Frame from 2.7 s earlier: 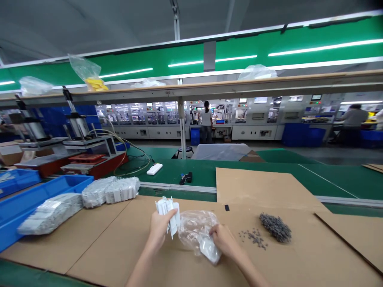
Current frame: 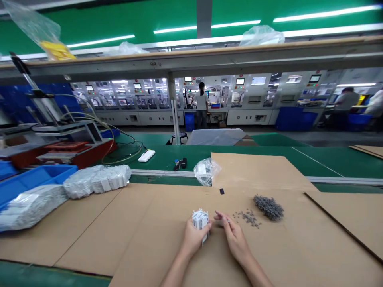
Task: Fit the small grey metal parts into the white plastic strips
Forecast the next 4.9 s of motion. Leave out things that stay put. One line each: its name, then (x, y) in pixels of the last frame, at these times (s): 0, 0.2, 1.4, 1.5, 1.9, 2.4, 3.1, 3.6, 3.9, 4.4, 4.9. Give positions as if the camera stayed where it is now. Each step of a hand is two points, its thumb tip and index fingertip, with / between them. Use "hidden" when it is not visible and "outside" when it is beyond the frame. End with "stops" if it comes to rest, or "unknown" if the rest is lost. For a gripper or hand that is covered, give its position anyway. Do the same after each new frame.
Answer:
bundle of white plastic strips: (200, 222) (202, 225) (198, 220) (198, 219) (206, 222) (212, 223) (202, 219) (202, 219) (205, 222) (205, 222) (214, 224)
single white plastic strip: (218, 223) (220, 224) (218, 210) (211, 217) hidden hidden hidden hidden hidden hidden hidden
left hand: (211, 223)/(207, 220) (211, 222)/(208, 223) (208, 216)/(207, 219) (208, 216)/(205, 217) (217, 225)/(210, 218) (218, 231)/(214, 221) (210, 223)/(208, 217) (211, 224)/(210, 221) (216, 226)/(213, 224) (216, 226)/(211, 227) (221, 231)/(217, 221)
right hand: (224, 219)/(217, 211) (226, 218)/(220, 211) (226, 217)/(226, 215) (218, 222)/(218, 221) (214, 230)/(211, 218) (216, 226)/(214, 217) (222, 219)/(224, 223) (220, 227)/(216, 224) (225, 218)/(223, 216) (223, 218)/(223, 214) (215, 224)/(213, 220)

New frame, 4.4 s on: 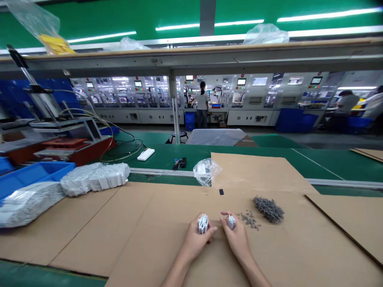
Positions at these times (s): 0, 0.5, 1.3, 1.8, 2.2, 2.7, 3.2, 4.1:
bundle of white plastic strips: (204, 223) (213, 225) (219, 227) (220, 229) (228, 230) (227, 225) (226, 231) (230, 233)
left hand: (215, 227)/(210, 228) (220, 233)/(216, 222) (219, 229)/(218, 229) (219, 227)/(219, 221) (224, 235)/(223, 233) (210, 218)/(211, 222) (218, 230)/(219, 226) (216, 230)/(207, 226)
right hand: (223, 219)/(222, 215) (214, 226)/(212, 221) (222, 221)/(224, 222) (221, 225)/(222, 217) (231, 217)/(231, 219) (220, 223)/(224, 219) (217, 226)/(218, 217) (226, 221)/(223, 216)

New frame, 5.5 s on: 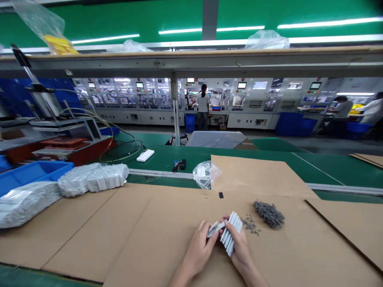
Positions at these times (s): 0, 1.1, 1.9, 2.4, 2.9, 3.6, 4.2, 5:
bundle of white plastic strips: (230, 233) (223, 237) (219, 246) (219, 251) outside outside outside outside
left hand: (215, 230)/(218, 233) (226, 259)/(224, 227) (220, 260)/(230, 243) (228, 266)/(233, 258) outside outside outside outside
right hand: (226, 223)/(227, 217) (213, 238)/(214, 229) (210, 253)/(208, 230) (211, 255)/(207, 245) outside outside outside outside

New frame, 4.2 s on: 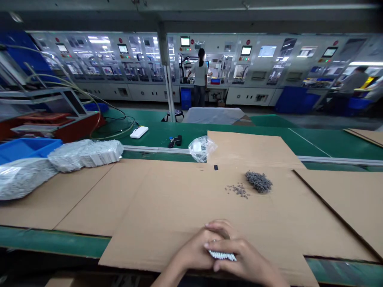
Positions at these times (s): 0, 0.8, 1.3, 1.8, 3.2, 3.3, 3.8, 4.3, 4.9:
bundle of white plastic strips: (223, 256) (226, 259) (242, 265) (229, 242) (199, 188) (199, 188) (201, 190) (199, 189) (203, 191)
left hand: (234, 267)/(236, 262) (238, 279)/(243, 259) unknown
right hand: (218, 273)/(207, 250) (219, 279)/(206, 253) (236, 276)/(223, 285) (238, 221)/(218, 218) (215, 193)/(213, 194) (215, 193)/(214, 195) (213, 192)/(215, 195) (214, 196)/(215, 199) (214, 193)/(215, 196)

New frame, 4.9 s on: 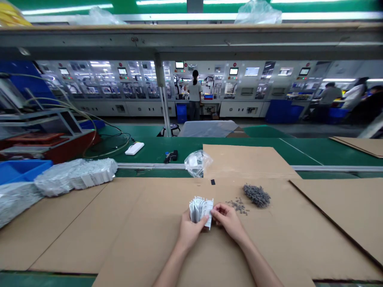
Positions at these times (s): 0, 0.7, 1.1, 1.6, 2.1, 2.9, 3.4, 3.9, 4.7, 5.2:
bundle of white plastic strips: (200, 210) (198, 209) (199, 208) (198, 208) (189, 205) (194, 206) (196, 207) (195, 207) (198, 209) (193, 208)
left hand: (207, 215)/(204, 208) (205, 212)/(202, 208) (207, 214)/(203, 211) (205, 212)/(202, 211) (195, 205)/(196, 207) (203, 209)/(200, 208) (205, 210)/(201, 207) (204, 210)/(201, 208) (206, 211)/(202, 208) (199, 210)/(196, 209)
right hand: (212, 211)/(214, 214) (210, 213)/(208, 215) (213, 213)/(212, 216) (217, 207)/(216, 210) (226, 203)/(225, 203) (212, 212)/(213, 209) (211, 211)/(212, 209) (212, 211)/(213, 209) (211, 211)/(213, 210) (226, 202)/(225, 201)

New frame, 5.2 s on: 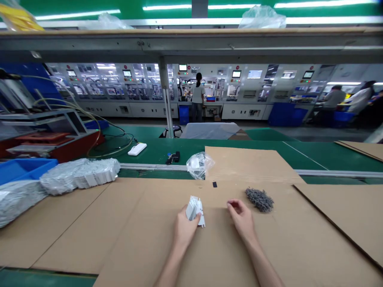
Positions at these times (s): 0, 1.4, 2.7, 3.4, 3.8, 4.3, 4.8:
left hand: (201, 212)/(198, 212) (202, 211)/(199, 211) (206, 214)/(206, 212) (209, 216)/(206, 213) (207, 215)/(204, 214) (201, 212)/(197, 212) (199, 209)/(200, 209)
right hand: (228, 206)/(227, 204) (228, 207)/(226, 205) (216, 214)/(214, 214) (216, 213)/(214, 213) (213, 216)/(211, 218) (227, 210)/(225, 211) (226, 217)/(225, 218)

